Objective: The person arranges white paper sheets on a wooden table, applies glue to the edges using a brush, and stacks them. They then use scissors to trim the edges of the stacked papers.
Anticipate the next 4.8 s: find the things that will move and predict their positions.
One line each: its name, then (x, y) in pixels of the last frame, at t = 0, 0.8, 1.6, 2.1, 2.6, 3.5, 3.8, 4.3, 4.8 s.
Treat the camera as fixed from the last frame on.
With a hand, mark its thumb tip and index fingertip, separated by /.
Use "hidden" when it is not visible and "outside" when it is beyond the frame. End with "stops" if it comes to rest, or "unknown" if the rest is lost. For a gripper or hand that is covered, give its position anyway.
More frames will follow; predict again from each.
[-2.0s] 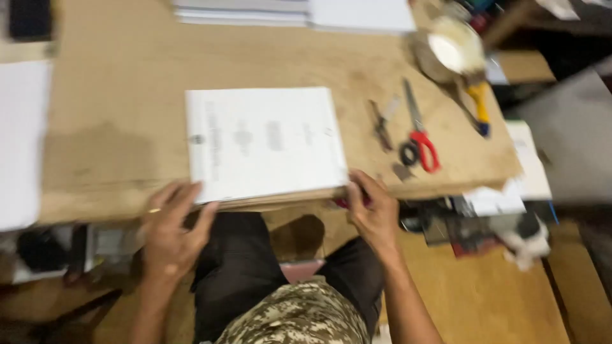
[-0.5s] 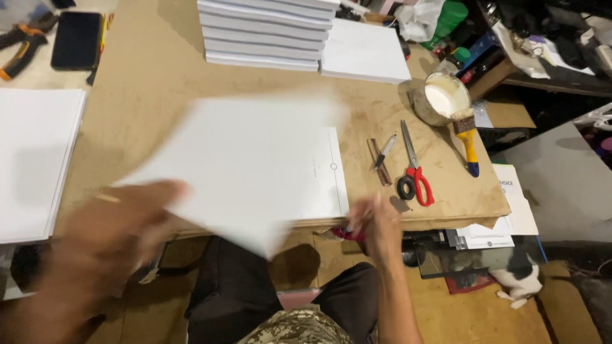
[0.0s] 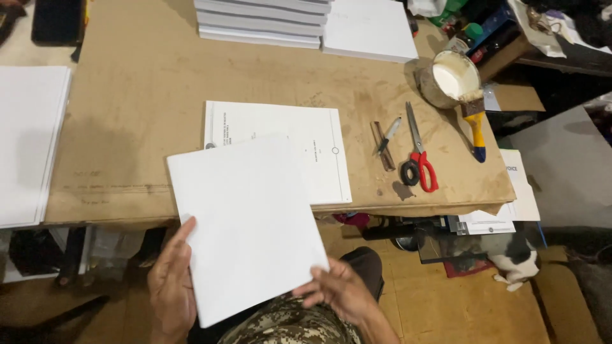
folded white paper sheet: (247, 229) (287, 213) (279, 171) (264, 135) (296, 173) (244, 158) (187, 164) (229, 198) (285, 192)
folded white paper sheet: hidden hidden (390, 222) (369, 197) (329, 172) (214, 102) (206, 125) (237, 152) (279, 142)
scissors with red and black handles: (418, 154) (418, 154) (418, 154) (418, 154) (418, 154) (418, 154) (425, 140) (436, 144) (436, 144)
small knife with black handle: (387, 138) (387, 138) (387, 138) (387, 138) (387, 138) (387, 138) (397, 126) (422, 140) (422, 140)
brown comb: (382, 147) (382, 147) (382, 147) (382, 147) (382, 147) (382, 147) (385, 133) (416, 150) (416, 150)
left hand: (193, 248)/(191, 221) (310, 285)/(282, 222) (196, 132)/(208, 133) (188, 43)/(162, 53) (284, 121)/(284, 122) (218, 143)/(204, 131) (213, 168)/(189, 142) (226, 194)/(215, 188) (220, 184)/(205, 173)
right hand: (311, 271)/(309, 271) (272, 291)/(299, 221) (409, 247)/(378, 221) (400, 236)/(395, 242) unknown

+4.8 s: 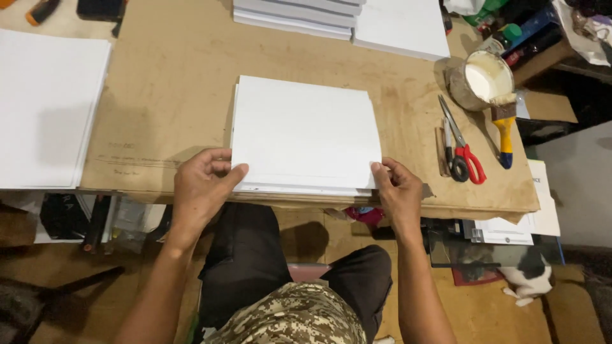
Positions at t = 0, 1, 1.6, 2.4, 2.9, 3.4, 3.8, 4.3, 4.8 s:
folded white paper sheet: (306, 182) (297, 183) (294, 184) (300, 189) (300, 188) (294, 187) (293, 185) (298, 186) (298, 186)
left hand: (244, 168)/(229, 156) (233, 184)/(225, 169) (231, 185)/(222, 166) (229, 188)/(223, 169) (229, 186)/(223, 170) stops
right hand: (377, 166)/(378, 163) (381, 195)/(379, 185) (371, 188)/(378, 174) (374, 193)/(381, 180) (373, 193)/(379, 180) (380, 192)/(383, 181) (378, 192)/(379, 179) (379, 191)/(381, 179) (381, 194)/(383, 182)

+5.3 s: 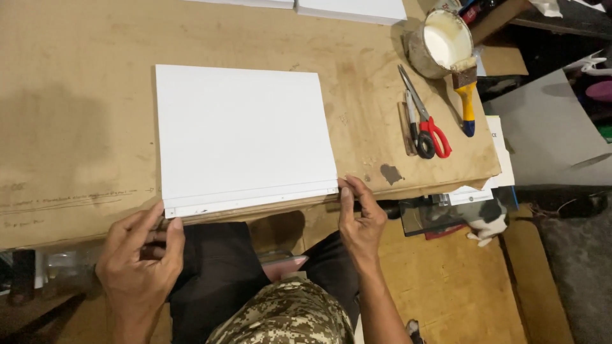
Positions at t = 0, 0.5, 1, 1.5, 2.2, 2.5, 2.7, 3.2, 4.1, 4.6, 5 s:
left hand: (177, 222)/(161, 203) (175, 225)/(161, 205) (175, 224)/(161, 206) (172, 224)/(159, 206) (174, 225)/(160, 207) (174, 225)/(159, 207) (170, 228)/(155, 208) (177, 238)/(163, 214) (139, 172)/(130, 150) (262, 151)/(259, 135) (273, 175)/(263, 132)
right hand: (346, 191)/(347, 178) (347, 190)/(346, 180) (346, 192)/(347, 179) (347, 190)/(348, 179) (345, 193)/(346, 179) (346, 193)/(346, 179) (349, 192)/(351, 179) (347, 194)/(348, 183) (351, 200)/(350, 189) (416, 156)/(417, 145) (482, 89)/(462, 95)

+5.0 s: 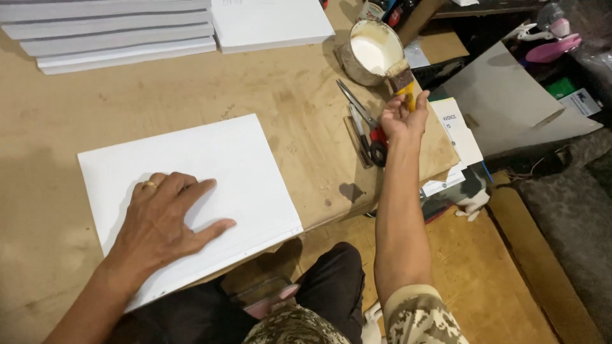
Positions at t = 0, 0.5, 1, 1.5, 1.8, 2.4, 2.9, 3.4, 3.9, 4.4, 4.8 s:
glue brush with yellow and blue handle: (406, 93) (419, 17) (426, 15) (437, 39) (447, 54) (307, 261) (352, 232) (328, 231) (199, 317) (238, 291) outside
left hand: (229, 226)/(210, 185) (238, 247)/(212, 183) (238, 242)/(211, 183) (235, 238)/(211, 183) (234, 238)/(211, 183) (221, 230)/(211, 183) (220, 232)/(213, 183) (220, 228)/(214, 183) stops
right hand: (421, 87)/(406, 94) (410, 21)/(419, 25) (415, 17)/(425, 25) (424, 44)/(438, 50) (433, 63)/(442, 69) (286, 259)/(295, 246) (323, 230)/(333, 223) (307, 233)/(316, 226) (191, 308)/(197, 292) (225, 289)/(230, 277) outside/(154, 332)

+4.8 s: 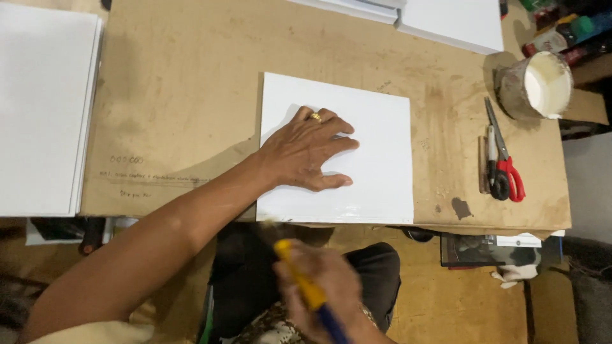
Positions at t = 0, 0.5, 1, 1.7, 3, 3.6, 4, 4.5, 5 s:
folded white paper sheet: (337, 148) (337, 148) (337, 148) (337, 148) (337, 148) (337, 148) (337, 148) (340, 149) (371, 118)
glue brush with yellow and blue handle: (302, 282) (299, 275) (285, 303) (310, 291) (602, 248) (558, 159) stops
left hand: (346, 184)/(352, 148) (345, 183)/(353, 148) (344, 184)/(352, 147) (344, 195)/(353, 147) (343, 191)/(355, 144) (344, 166)/(343, 141) (346, 166)/(342, 140) (345, 166)/(341, 142) (302, 90)/(313, 74)
right hand: (283, 265)/(290, 250) (274, 265)/(274, 245) (266, 297)/(274, 284) (289, 280)/(293, 270) (577, 224)/(572, 222) (514, 108)/(516, 105) (381, 87)/(381, 79) (406, 112)/(410, 99) (432, 136)/(423, 130)

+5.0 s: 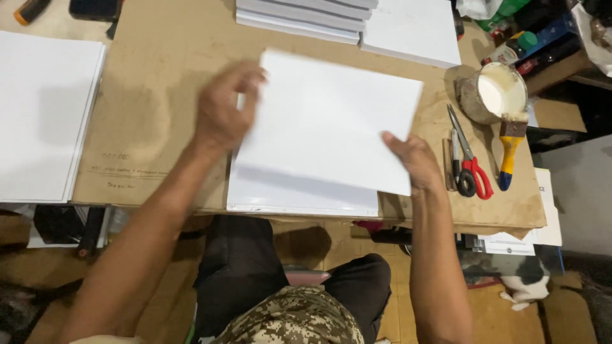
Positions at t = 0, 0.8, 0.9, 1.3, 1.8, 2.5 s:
folded white paper sheet: (304, 186) (305, 159) (304, 157) (108, 84) (59, 136) (14, 152)
folded white paper sheet: (330, 122) (405, 106) (405, 105) (421, 99) (428, 102) (463, 61)
left hand: (261, 95)/(268, 82) (256, 138)/(242, 79) (259, 126)/(243, 73) (10, 31)/outside outside (499, 236)/(548, 139)
right hand: (384, 136)/(381, 133) (424, 154)/(422, 143) (424, 153)/(421, 144) (426, 154)/(425, 146) (433, 160)/(432, 153) (451, 181)/(524, 134)

